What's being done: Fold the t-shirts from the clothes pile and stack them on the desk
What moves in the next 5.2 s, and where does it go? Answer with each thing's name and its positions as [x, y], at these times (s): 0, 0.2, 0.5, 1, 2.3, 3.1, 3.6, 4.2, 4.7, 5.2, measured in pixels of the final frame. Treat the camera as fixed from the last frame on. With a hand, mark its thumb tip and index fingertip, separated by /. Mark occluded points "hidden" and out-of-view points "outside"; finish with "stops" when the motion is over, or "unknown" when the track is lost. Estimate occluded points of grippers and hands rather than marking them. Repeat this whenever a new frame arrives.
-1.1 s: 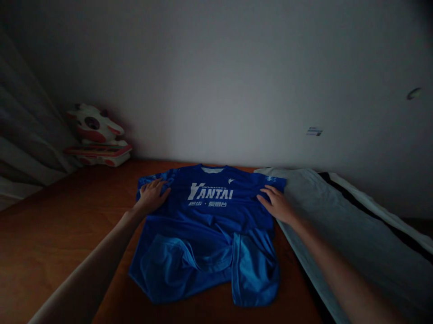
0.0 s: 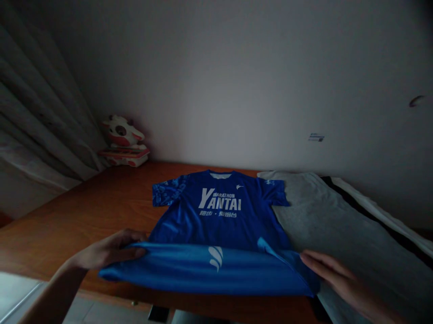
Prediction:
right hand: [306, 258]/[296, 256] [287, 250]/[282, 247] [251, 245]/[246, 227] [227, 217]/[228, 212] [230, 204]/[229, 201] [204, 189]/[206, 193] [211, 188]/[210, 187] [211, 193]/[212, 189] [195, 211]/[196, 202] [211, 189]/[214, 191]

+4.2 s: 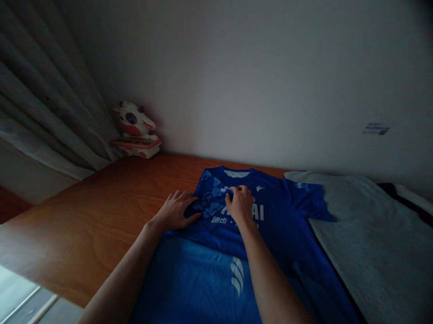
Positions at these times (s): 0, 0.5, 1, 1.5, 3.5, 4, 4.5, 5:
blue marathon t-shirt: [234, 243] [235, 246] [235, 245] [235, 245] [235, 238] [223, 235] [220, 238] [225, 241]
left hand: [199, 214]/[199, 198] [193, 212]/[201, 198] [203, 211]/[206, 211] [203, 205]/[209, 200] unknown
right hand: [228, 194]/[229, 189] [210, 217]/[211, 205] [228, 189]/[231, 191] [225, 200]/[226, 196] [190, 221]/[196, 210] [286, 195]/[287, 192] [298, 198]/[300, 198] [262, 184]/[259, 176]

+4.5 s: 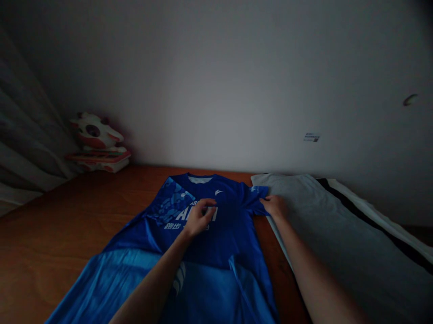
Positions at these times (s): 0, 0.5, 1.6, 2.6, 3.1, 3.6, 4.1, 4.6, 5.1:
blue marathon t-shirt: [195, 248] [194, 248] [192, 251] [191, 248] [197, 238] [194, 239] [191, 243] [191, 245] [188, 247]
left hand: [214, 206]/[216, 202] [199, 194]/[205, 191] [202, 202]/[202, 196] [209, 192]/[209, 191] [224, 177]/[223, 177] [220, 190]/[216, 188] [212, 193]/[213, 188] [205, 204]/[208, 200] [185, 215]/[184, 203]
right hand: [261, 198]/[263, 198] [227, 190]/[226, 182] [245, 213]/[241, 205] [242, 216]/[237, 211] [247, 214]/[242, 210] [244, 216]/[238, 208] [234, 217]/[235, 218] [235, 217]/[233, 216] [227, 218]/[225, 208]

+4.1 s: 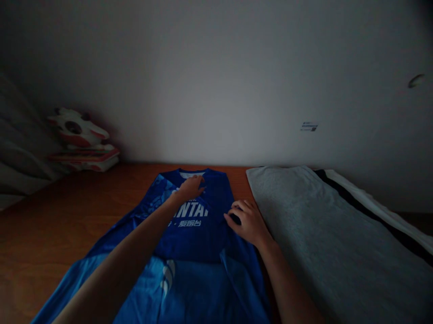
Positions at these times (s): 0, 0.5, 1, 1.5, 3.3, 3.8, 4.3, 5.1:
blue marathon t-shirt: [181, 243] [182, 246] [179, 248] [189, 246] [187, 252] [183, 262] [187, 224] [188, 242]
left hand: [204, 190]/[205, 185] [196, 202]/[200, 198] [176, 215]/[176, 202] [170, 207]/[174, 198] [73, 308]/[86, 300] [60, 317]/[66, 308] [119, 188]/[117, 182] [70, 304]/[74, 302]
right hand: [226, 215]/[227, 216] [227, 214]/[226, 213] [218, 216]/[217, 206] [223, 206]/[223, 202] [287, 298]/[279, 288] [309, 300]/[300, 289] [253, 193]/[254, 189] [291, 286]/[282, 285]

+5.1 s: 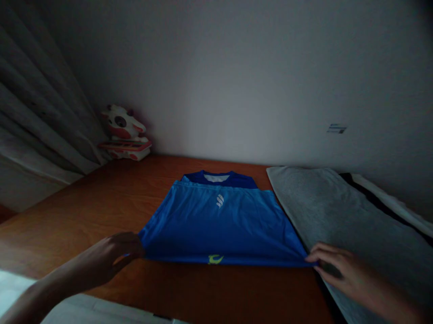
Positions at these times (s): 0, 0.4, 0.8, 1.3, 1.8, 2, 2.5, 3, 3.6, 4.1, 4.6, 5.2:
blue marathon t-shirt: [220, 221] [215, 250] [214, 246] [214, 238] [216, 232] [214, 232] [213, 231] [214, 230] [214, 230] [223, 240] [357, 228] [381, 240]
left hand: [137, 253]/[137, 253] [159, 218]/[159, 217] [171, 201]/[166, 200] [167, 183]/[169, 182] [186, 182]/[188, 173] [205, 190]/[202, 182] [185, 191]/[182, 184] [187, 189]/[188, 187] [184, 189]/[181, 187] [189, 186]/[189, 189] [270, 144]/[268, 141] [283, 192]/[285, 191]
right hand: [315, 270]/[306, 269] [294, 242]/[291, 239] [283, 217]/[290, 218] [273, 195]/[268, 193] [250, 192]/[250, 186] [235, 196]/[237, 188] [247, 198]/[251, 191] [251, 196]/[254, 190] [253, 195]/[255, 192] [268, 207]/[265, 204] [409, 234]/[379, 221] [375, 245]/[377, 246]

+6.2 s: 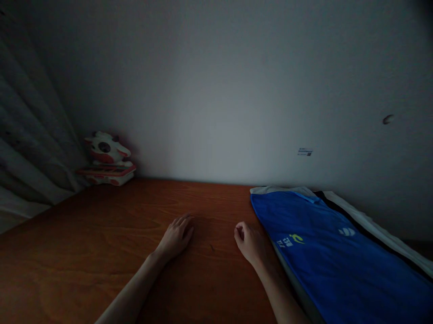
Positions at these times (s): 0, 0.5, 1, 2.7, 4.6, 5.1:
blue marathon t-shirt: [335, 252] [335, 252] [335, 252] [205, 233] [80, 232] [80, 232]
left hand: [191, 227]/[194, 218] [194, 230]/[196, 221] [194, 230]/[195, 222] [186, 221]/[190, 213] [189, 228]/[193, 222] [192, 234]/[196, 231]
right hand: [238, 229]/[236, 231] [238, 230]/[236, 230] [336, 238]/[300, 230] [222, 245]/[229, 229] unknown

